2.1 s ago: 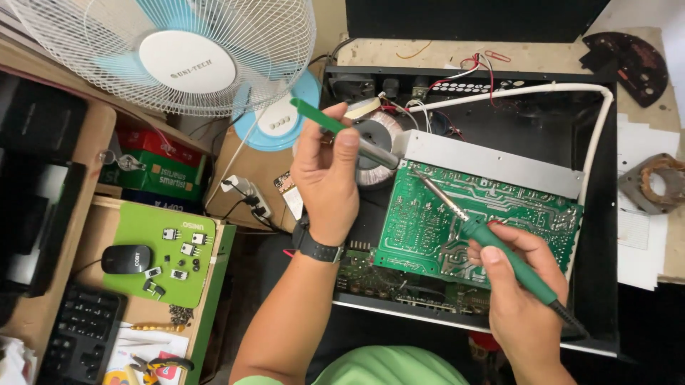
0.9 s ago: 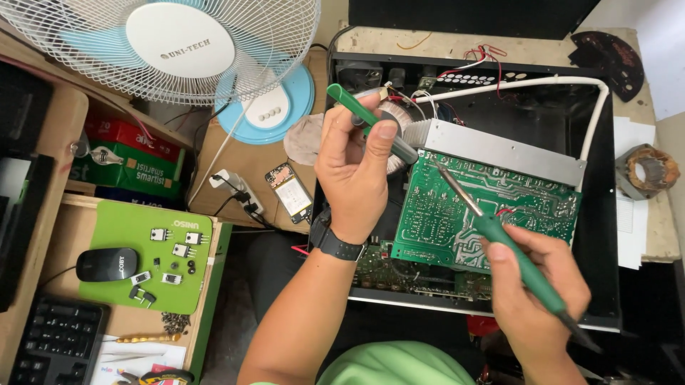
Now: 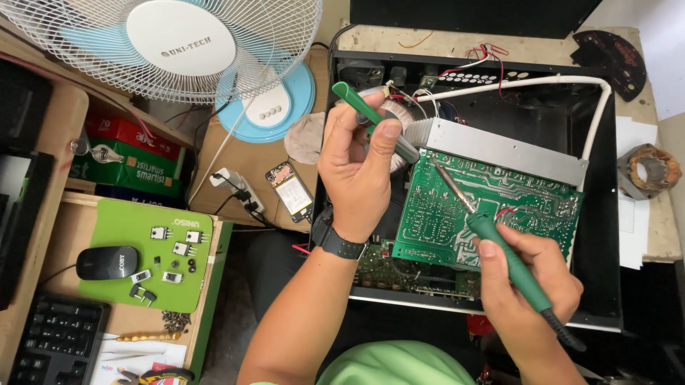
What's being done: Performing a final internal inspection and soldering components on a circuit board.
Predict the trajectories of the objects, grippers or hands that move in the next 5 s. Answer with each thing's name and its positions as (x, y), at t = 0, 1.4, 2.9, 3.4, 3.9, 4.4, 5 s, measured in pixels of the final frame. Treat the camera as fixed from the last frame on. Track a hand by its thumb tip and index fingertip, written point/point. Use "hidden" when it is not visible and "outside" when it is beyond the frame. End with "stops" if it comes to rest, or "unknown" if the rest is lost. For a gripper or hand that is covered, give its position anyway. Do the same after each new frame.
green-handled soldering iron: (489, 234) (490, 231) (499, 229) (500, 233) (499, 236) (501, 234) (514, 231)
green and silver desoldering pump: (379, 123) (379, 122) (395, 133) (394, 133) (379, 131) (365, 128) (363, 125)
left hand: (391, 126)/(380, 98) (389, 124)/(379, 100) (404, 135)/(394, 109) (402, 136)/(391, 112) (382, 133)/(371, 109) (368, 127)/(354, 103) (368, 126)/(357, 102)
right hand: (485, 243)/(503, 227) (486, 237)/(497, 229) (500, 237)/(502, 226) (503, 244)/(509, 229) (505, 248)/(509, 234) (511, 246)/(511, 233) (536, 237)/(521, 233)

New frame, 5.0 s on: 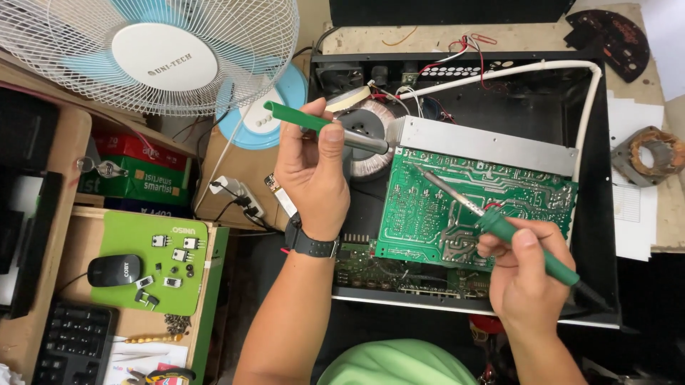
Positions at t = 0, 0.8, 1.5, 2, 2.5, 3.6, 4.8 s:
green-handled soldering iron: (500, 226) (496, 220) (488, 216) (488, 217) (488, 215) (488, 216) (483, 202)
green and silver desoldering pump: (329, 128) (334, 128) (333, 126) (338, 127) (338, 129) (337, 129) (316, 158)
left hand: (332, 129)/(321, 106) (340, 125)/(325, 103) (336, 123)/(319, 100) (343, 126)/(326, 101) (343, 126)/(326, 101) (345, 126)/(328, 102) (308, 166)/(294, 143)
right hand: (522, 231)/(508, 227) (517, 227)/(501, 214) (508, 223)/(496, 209) (508, 221)/(496, 207) (509, 220)/(496, 207) (508, 220)/(495, 206) (523, 210)/(511, 203)

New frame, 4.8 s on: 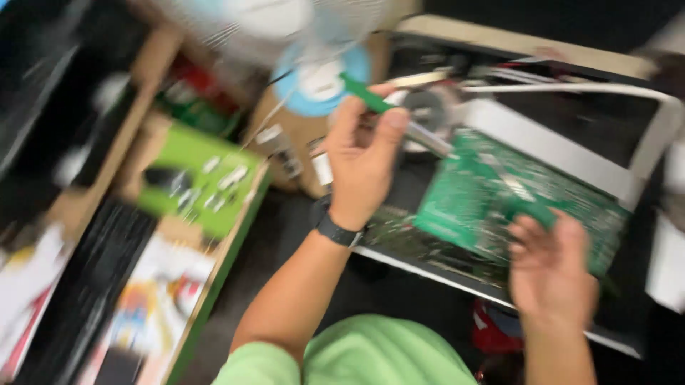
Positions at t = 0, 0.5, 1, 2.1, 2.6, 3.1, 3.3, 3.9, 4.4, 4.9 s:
green-handled soldering iron: (527, 209) hidden hidden (519, 218) hidden hidden hidden (553, 190) (544, 212) (539, 213)
green and silver desoldering pump: (397, 115) (171, 248) (179, 286) (387, 242) (379, 235) stops
metal tweezers: hidden hidden hidden hidden hidden hidden (117, 256) (414, 92) (470, 102) (471, 104)
left hand: (396, 114)/(388, 92) (157, 264)/(145, 266) (170, 303)/(143, 312) (400, 281)/(397, 236) (196, 265)/(196, 256) (179, 254)/(185, 255) (173, 242)/(180, 242) (412, 110)/(407, 95) (453, 129)/(454, 121) (451, 131)/(450, 124)

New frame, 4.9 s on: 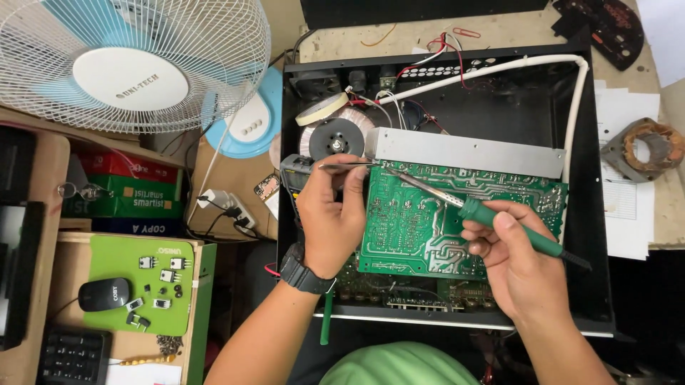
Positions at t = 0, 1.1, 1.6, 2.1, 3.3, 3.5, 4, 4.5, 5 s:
right hand: (500, 216)/(486, 208) (499, 217)/(487, 209) (502, 212)/(488, 206) (488, 232)/(479, 214) (488, 229)/(478, 211) (488, 228)/(479, 211) (486, 232)/(486, 206) (496, 217)/(490, 194) (495, 215)/(488, 193)

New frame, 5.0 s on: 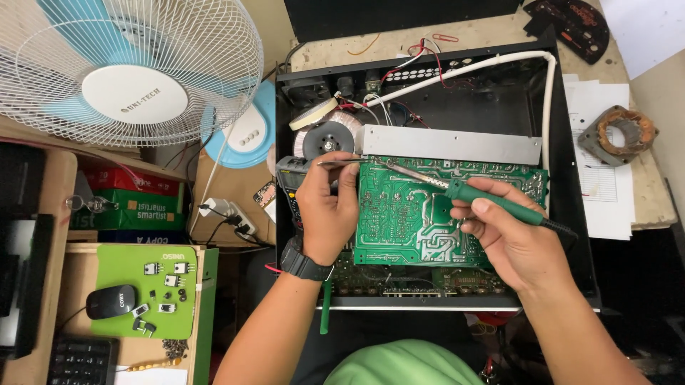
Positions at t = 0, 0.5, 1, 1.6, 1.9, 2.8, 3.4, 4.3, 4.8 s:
green-handled soldering iron: (466, 194) (467, 194) (466, 193) (467, 192) (467, 183) (474, 163) (473, 163) (474, 165) (473, 171)
right hand: (476, 204)/(469, 185) (476, 205)/(469, 185) (477, 203)/(468, 184) (478, 201)/(468, 184) (480, 193)/(471, 176) (487, 171)/(477, 152) (486, 171)/(476, 153) (487, 170)/(477, 155) (487, 179)/(477, 162)

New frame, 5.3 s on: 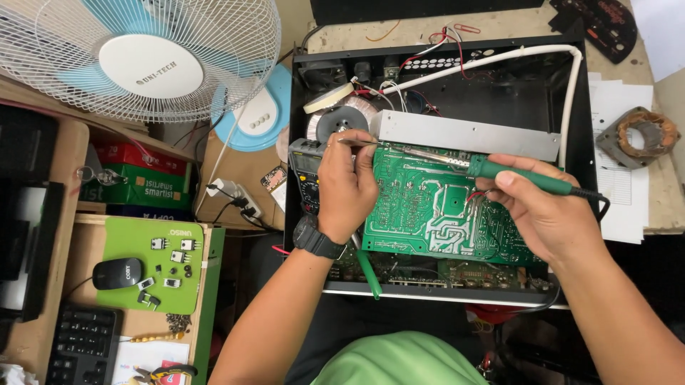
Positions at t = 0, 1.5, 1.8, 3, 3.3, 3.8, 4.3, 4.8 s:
green-handled soldering iron: (487, 169) (466, 196) (465, 197) (466, 198) (464, 197) (466, 198) (467, 196) (464, 202)
right hand: (501, 176)/(492, 161) (482, 210)/(472, 188) (481, 212)/(472, 188) (480, 212)/(473, 189) (479, 212)/(472, 188) (475, 213)/(473, 188) (480, 206)/(471, 186) (467, 219)/(475, 191)

